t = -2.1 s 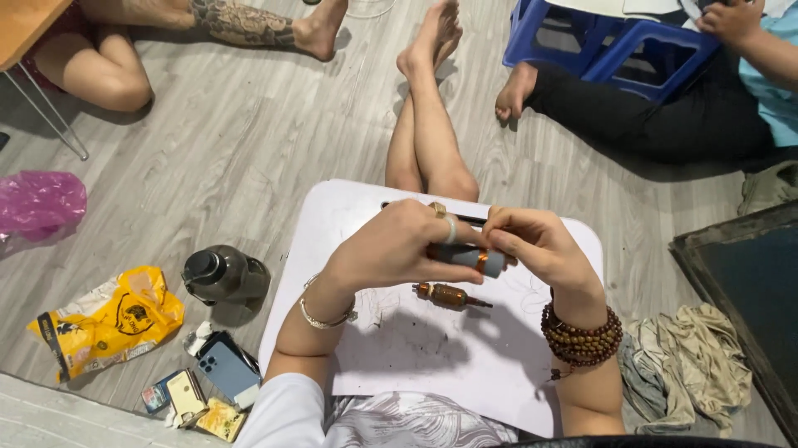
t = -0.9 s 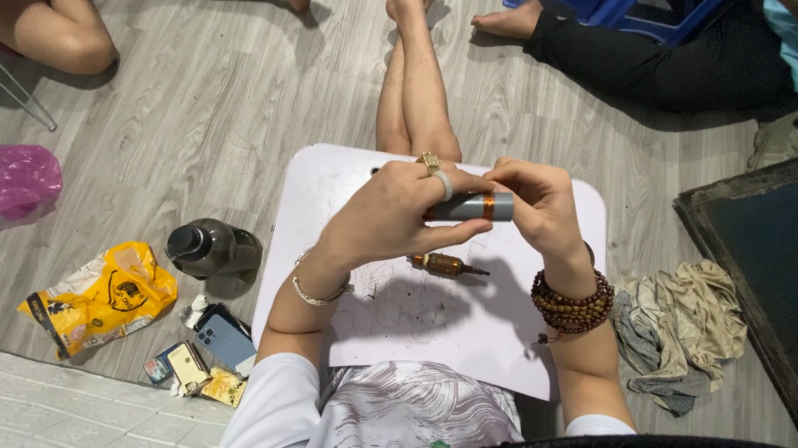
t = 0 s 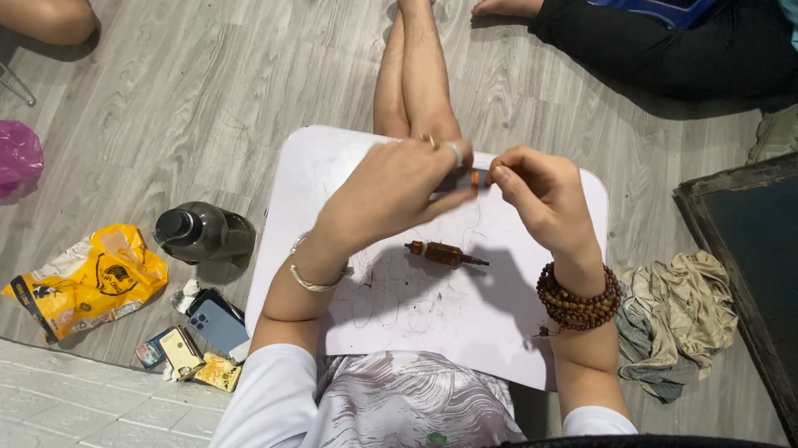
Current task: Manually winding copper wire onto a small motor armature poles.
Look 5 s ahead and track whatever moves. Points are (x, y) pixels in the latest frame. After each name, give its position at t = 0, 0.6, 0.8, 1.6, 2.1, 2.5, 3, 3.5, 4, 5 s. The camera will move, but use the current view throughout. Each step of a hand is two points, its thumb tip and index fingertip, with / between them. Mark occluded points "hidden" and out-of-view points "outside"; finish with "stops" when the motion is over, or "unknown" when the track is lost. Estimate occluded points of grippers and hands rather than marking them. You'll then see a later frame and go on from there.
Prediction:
gray plastic tube wound with copper wire: (464, 180) (454, 194) (464, 153) (487, 153) (489, 163) (489, 161) (487, 160) (484, 168) (484, 181) (495, 190)
left hand: (464, 192)/(461, 161) (466, 206)/(442, 186) (464, 169)/(437, 158) (502, 174)/(499, 127) (507, 182)/(508, 141) (506, 181)/(507, 136) (501, 180)/(500, 141) (499, 190)/(499, 152) (482, 198)/(500, 174) (478, 184)/(527, 161)
right hand: (499, 170)/(487, 180) (480, 171)/(469, 183) (493, 167)/(479, 177) (507, 190)/(492, 158) (514, 185)/(501, 173) (509, 182)/(498, 166) (505, 183)/(496, 173) (499, 174)/(484, 175) (504, 182)/(499, 179) (510, 195)/(515, 196)

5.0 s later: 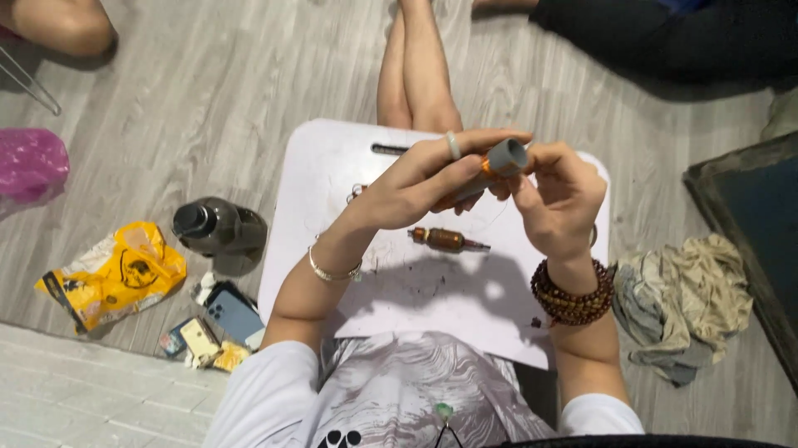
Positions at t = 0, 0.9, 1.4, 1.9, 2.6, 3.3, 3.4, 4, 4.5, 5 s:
gray plastic tube wound with copper wire: (491, 167) (488, 160) (477, 160) (471, 153) (467, 164) (473, 166) (469, 165) (479, 159) (487, 151) (475, 144)
left hand: (474, 160)/(519, 136) (479, 164)/(504, 139) (490, 176)/(507, 124) (490, 175)/(505, 115) (488, 186)/(503, 135) (488, 189)/(506, 125) (482, 186)/(502, 124) (466, 140)/(506, 113) (493, 166)/(511, 116) (483, 159)/(494, 100)
right hand: (507, 172)/(513, 173) (498, 177)/(503, 174) (496, 176)/(501, 174) (491, 174)/(498, 174) (492, 176)/(496, 181) (502, 176)/(506, 180) (506, 177)/(510, 181) (516, 169)/(518, 172) (503, 169)/(505, 170) (500, 185)/(504, 172)

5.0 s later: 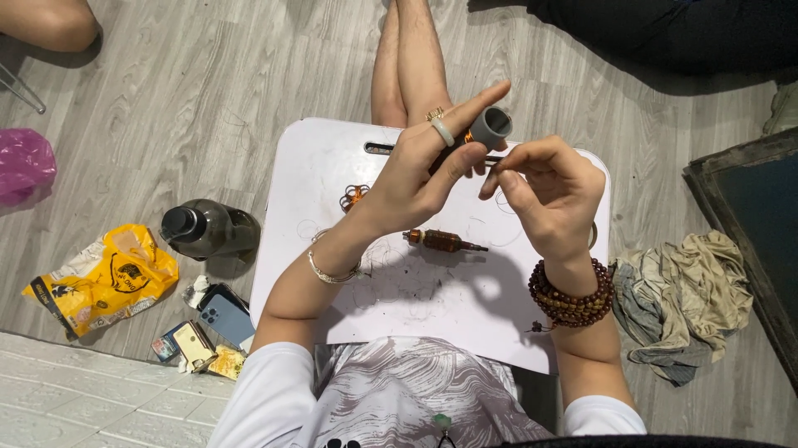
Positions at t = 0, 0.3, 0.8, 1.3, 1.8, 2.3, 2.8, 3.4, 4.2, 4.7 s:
gray plastic tube wound with copper wire: (479, 134) (465, 133) (473, 157) (464, 152) (435, 137) (435, 155) (437, 155) (430, 155) (404, 135) (379, 122)
left hand: (487, 151)/(499, 87) (482, 145)/(487, 75) (490, 179)/(510, 110) (477, 171)/(500, 112) (463, 157)/(467, 93) (459, 179)/(472, 116) (467, 180)/(473, 115) (464, 181)/(464, 112) (439, 150)/(428, 85) (415, 142)/(404, 69)
right hand: (503, 177)/(509, 164) (497, 187)/(502, 181) (514, 167)/(516, 161) (547, 153)/(554, 159) (559, 168)/(566, 163) (491, 211)/(513, 139) (537, 178)/(527, 166) (545, 177)/(507, 188) (496, 204)/(516, 202) (538, 164)/(478, 154)

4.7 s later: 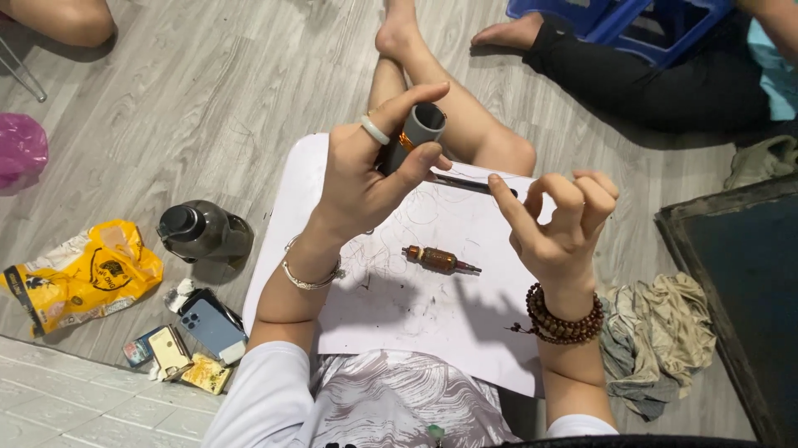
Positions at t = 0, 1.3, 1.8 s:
gray plastic tube wound with copper wire: (413, 134) (461, 172) (461, 159)
left hand: (443, 155)/(440, 90) (483, 187)/(489, 128) (482, 174)/(486, 119)
right hand: (543, 188)/(490, 174) (597, 164)/(607, 112) (670, 181)/(636, 171)

